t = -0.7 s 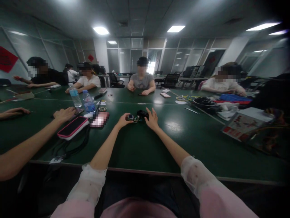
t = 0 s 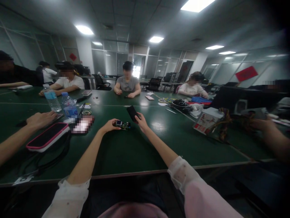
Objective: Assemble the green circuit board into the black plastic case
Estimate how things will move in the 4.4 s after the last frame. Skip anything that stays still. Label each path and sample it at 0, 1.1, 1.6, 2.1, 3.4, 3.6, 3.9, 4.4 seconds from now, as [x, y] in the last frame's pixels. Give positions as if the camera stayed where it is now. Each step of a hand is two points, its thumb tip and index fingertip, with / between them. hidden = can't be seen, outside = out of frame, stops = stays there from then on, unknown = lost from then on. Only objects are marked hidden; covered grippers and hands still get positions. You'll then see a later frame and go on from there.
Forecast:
black plastic case: [133, 114] [122, 123] stops
left hand: [120, 129]/[120, 121] [121, 128]/[119, 118] [122, 124]/[122, 121] [121, 117]/[122, 117] [124, 126]/[125, 124] [123, 126]/[124, 124] stops
right hand: [135, 116]/[135, 112] [127, 127]/[125, 120] [125, 129]/[126, 122] [127, 123]/[127, 121] [126, 126]/[126, 122] stops

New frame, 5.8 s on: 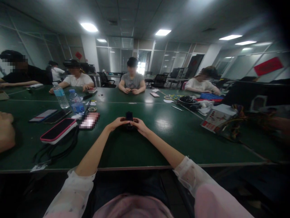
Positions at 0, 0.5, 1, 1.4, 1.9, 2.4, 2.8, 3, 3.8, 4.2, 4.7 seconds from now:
right hand: [130, 123]/[131, 119] [131, 121]/[132, 118] [131, 118]/[132, 116] [131, 116]/[132, 113] [131, 117]/[132, 115] [131, 119]/[131, 116] [131, 121]/[131, 118] stops

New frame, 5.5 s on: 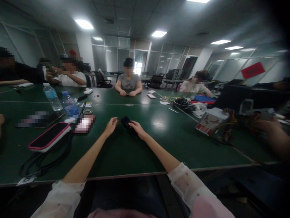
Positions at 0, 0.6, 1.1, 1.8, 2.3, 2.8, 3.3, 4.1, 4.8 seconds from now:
black plastic case: [128, 124] [123, 125] [125, 123] [147, 114] [142, 117] [142, 118] [141, 116] [128, 122] [126, 122]
left hand: [118, 121]/[119, 118] [123, 130]/[122, 123] [122, 130]/[121, 121] stops
right hand: [129, 123]/[128, 121] [128, 123]/[127, 122] [128, 125]/[129, 119] [147, 117]/[151, 114] [144, 121]/[147, 115] [143, 121]/[147, 116] [142, 119]/[146, 115] [129, 126]/[130, 118] [129, 126]/[130, 119]

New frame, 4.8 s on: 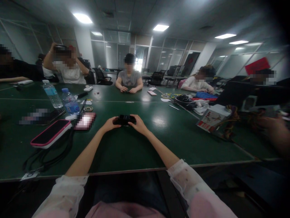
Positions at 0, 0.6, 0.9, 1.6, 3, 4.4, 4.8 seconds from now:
black plastic case: [127, 119] [125, 122] [126, 122] [140, 110] [147, 115] [128, 120] [128, 120]
right hand: [130, 124]/[130, 116] [130, 127]/[129, 118] [130, 127]/[130, 118] [140, 115]/[144, 110] [146, 118]/[153, 113] [131, 124]/[131, 116] [131, 125]/[131, 116]

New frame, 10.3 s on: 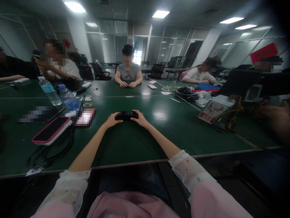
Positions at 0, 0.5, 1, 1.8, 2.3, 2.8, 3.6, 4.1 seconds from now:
black plastic case: [128, 115] [131, 110] [142, 108] [142, 109] [142, 110] [142, 110] [130, 113] [128, 115]
right hand: [132, 119]/[132, 111] [135, 113]/[136, 108] [143, 110]/[147, 106] [144, 113]/[148, 107] [144, 113]/[147, 107] [144, 113]/[147, 108] [131, 117]/[133, 110] [131, 120]/[131, 113]

